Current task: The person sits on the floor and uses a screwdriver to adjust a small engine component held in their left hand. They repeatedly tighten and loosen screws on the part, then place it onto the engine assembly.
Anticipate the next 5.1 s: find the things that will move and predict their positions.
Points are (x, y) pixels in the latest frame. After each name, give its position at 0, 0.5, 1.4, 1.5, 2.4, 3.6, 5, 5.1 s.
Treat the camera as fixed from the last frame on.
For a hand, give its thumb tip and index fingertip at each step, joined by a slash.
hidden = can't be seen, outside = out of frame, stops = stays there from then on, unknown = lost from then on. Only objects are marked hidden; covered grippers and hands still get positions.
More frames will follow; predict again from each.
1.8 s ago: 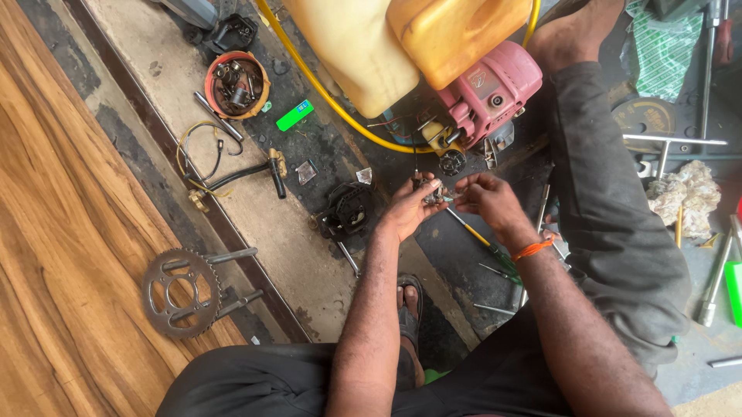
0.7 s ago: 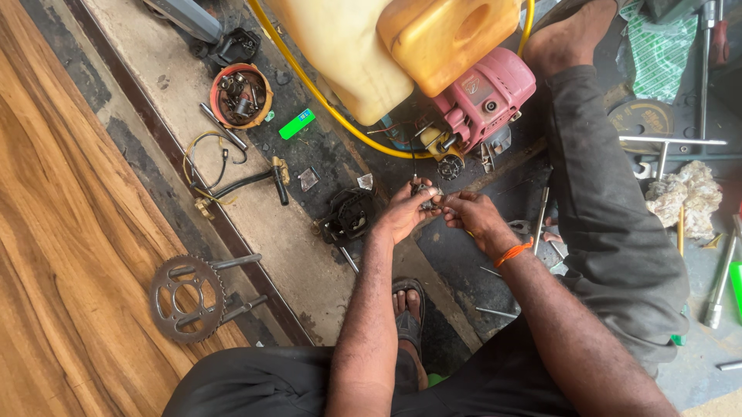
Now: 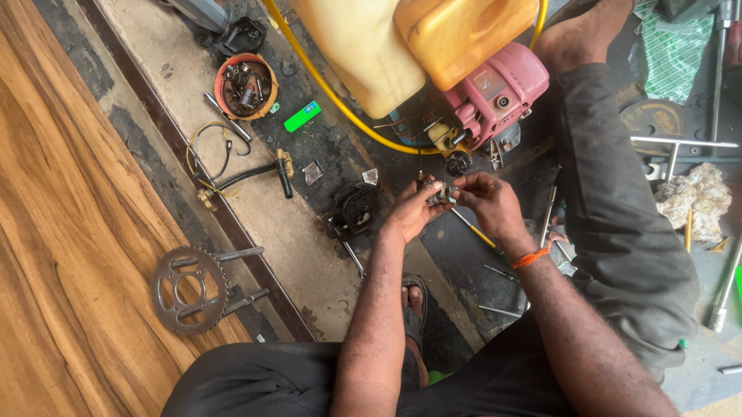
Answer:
small metal carburetor: (438, 195) (440, 193) (425, 192) (423, 193) (427, 197) (423, 199) (400, 183) (401, 182)
yellow-shaft screwdriver with dark green handle: (486, 240) (486, 240) hidden hidden hidden hidden (445, 257) (442, 258)
left hand: (435, 184)/(433, 179) (439, 182)/(434, 177) (426, 176)/(431, 177) (424, 174)/(430, 175) (430, 179)/(432, 180) (424, 182)/(427, 180) (389, 166)/(395, 163) (389, 166)/(394, 162)
right hand: (457, 194)/(455, 185) (451, 192)/(455, 184) (443, 198)/(437, 186) (440, 199)/(435, 185) (436, 195)/(438, 188) (431, 202)/(437, 191) (456, 270)/(460, 248) (453, 271)/(455, 248)

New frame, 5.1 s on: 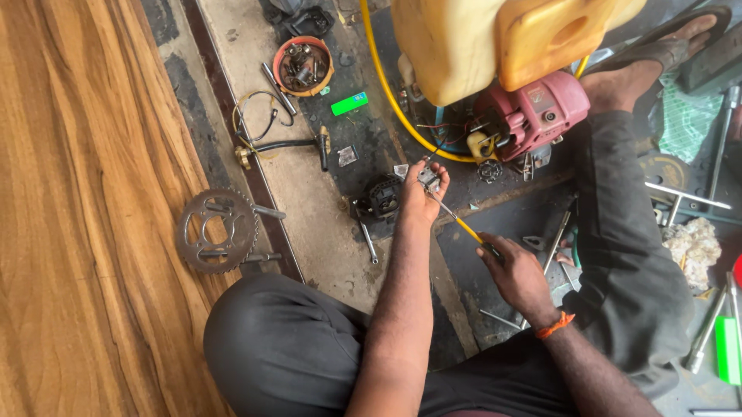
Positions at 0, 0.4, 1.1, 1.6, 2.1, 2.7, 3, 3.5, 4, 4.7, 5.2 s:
small metal carburetor: (429, 180) (433, 182) (434, 184) (433, 183) (429, 184) (428, 185) (430, 186) (430, 186) (431, 184) (421, 197) (433, 181)
yellow-shaft screwdriver with dark green handle: (474, 236) (474, 237) (475, 242) (473, 241) (470, 240) (475, 244) (473, 244) (472, 243) (473, 241) (463, 251) (475, 235)
left hand: (422, 162)/(427, 160) (423, 160)/(427, 158) (428, 162)/(433, 163) (428, 163)/(433, 164) (427, 162)/(431, 169) (422, 165)/(428, 166) (426, 166)/(431, 167) (428, 167)/(432, 168) (424, 163)/(430, 169) (413, 172)/(418, 176) (415, 159)/(432, 159)
right hand: (478, 253)/(481, 236) (477, 254)/(481, 237) (489, 235)/(479, 255) (483, 248)/(474, 249) (483, 237)/(470, 255) (488, 242)/(469, 254) (487, 244)/(468, 253) (472, 253)/(470, 257) (480, 245)/(472, 247) (471, 264)/(468, 261) (476, 250)/(471, 254)

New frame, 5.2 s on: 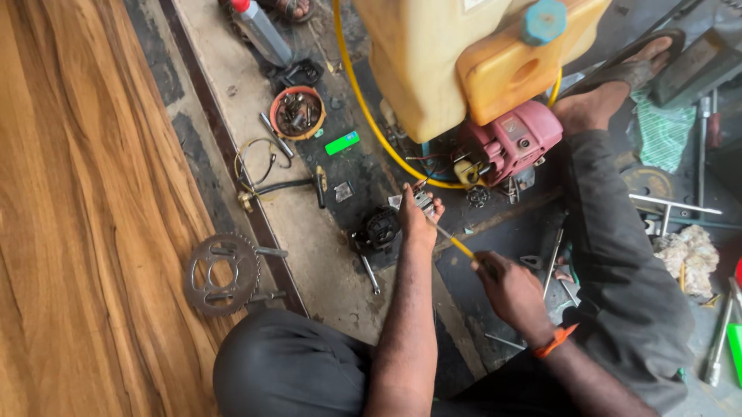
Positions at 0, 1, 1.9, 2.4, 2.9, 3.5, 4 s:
right hand: (471, 268)/(466, 272) (476, 260)/(464, 274) (482, 261)/(486, 253) (478, 262)/(484, 253) (479, 258)/(472, 265) (484, 247)/(471, 258) (465, 261)/(465, 263)

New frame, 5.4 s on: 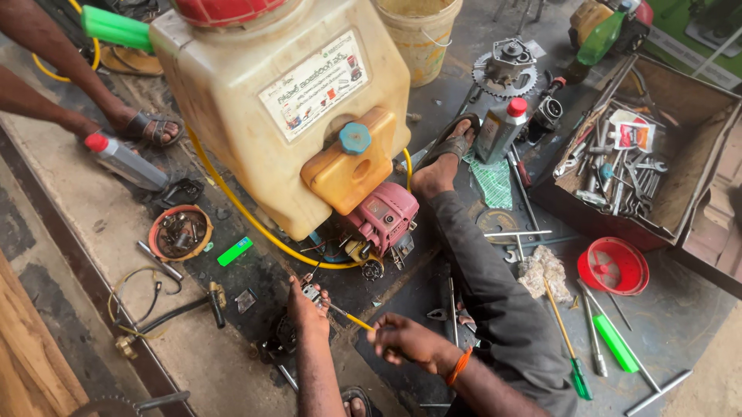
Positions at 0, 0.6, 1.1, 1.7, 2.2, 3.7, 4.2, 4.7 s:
left hand: (292, 279)/(309, 279) (295, 280)/(309, 277) (296, 279)/(313, 277) (291, 283)/(308, 282) (289, 282)/(307, 280) (294, 278)/(308, 277) (305, 273)/(314, 277) (299, 276)/(310, 276)
right hand: (374, 332)/(375, 338) (375, 327)/(365, 342) (377, 319)/(372, 336) (374, 336)/(375, 338) (371, 341)/(372, 341) (373, 332)/(367, 335) (367, 345)/(365, 323) (376, 332)/(373, 342)

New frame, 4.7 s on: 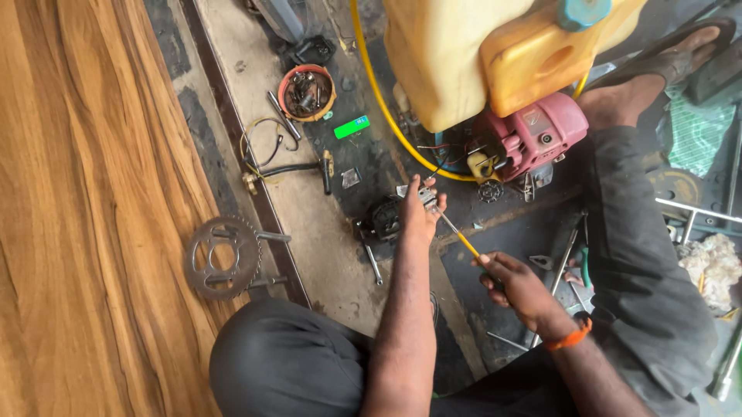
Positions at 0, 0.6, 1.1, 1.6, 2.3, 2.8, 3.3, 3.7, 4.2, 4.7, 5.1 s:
right hand: (486, 254)/(476, 262) (469, 268)/(477, 259) (467, 259)/(469, 254) (471, 273)/(474, 251) (482, 255)/(467, 257) (484, 259)/(488, 243) (478, 262)/(488, 248) (484, 252)/(479, 263) (488, 250)/(476, 259) (482, 251)/(476, 262) (483, 253)/(476, 256)

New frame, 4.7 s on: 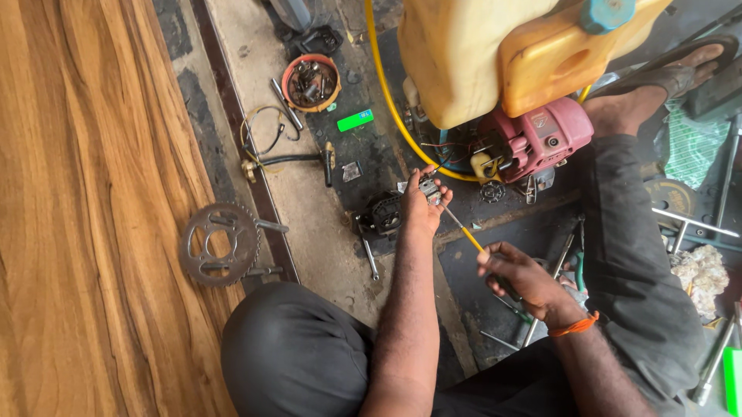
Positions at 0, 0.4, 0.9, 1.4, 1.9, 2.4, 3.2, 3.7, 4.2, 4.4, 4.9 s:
right hand: (489, 251)/(481, 262) (489, 254)/(482, 257) (492, 249)/(470, 256) (493, 237)/(464, 251) (494, 240)/(474, 257) (498, 252)/(486, 262) (498, 250)/(481, 261) (491, 260)/(487, 258) (496, 249)/(478, 261) (485, 263)/(480, 259) (491, 254)/(475, 258)

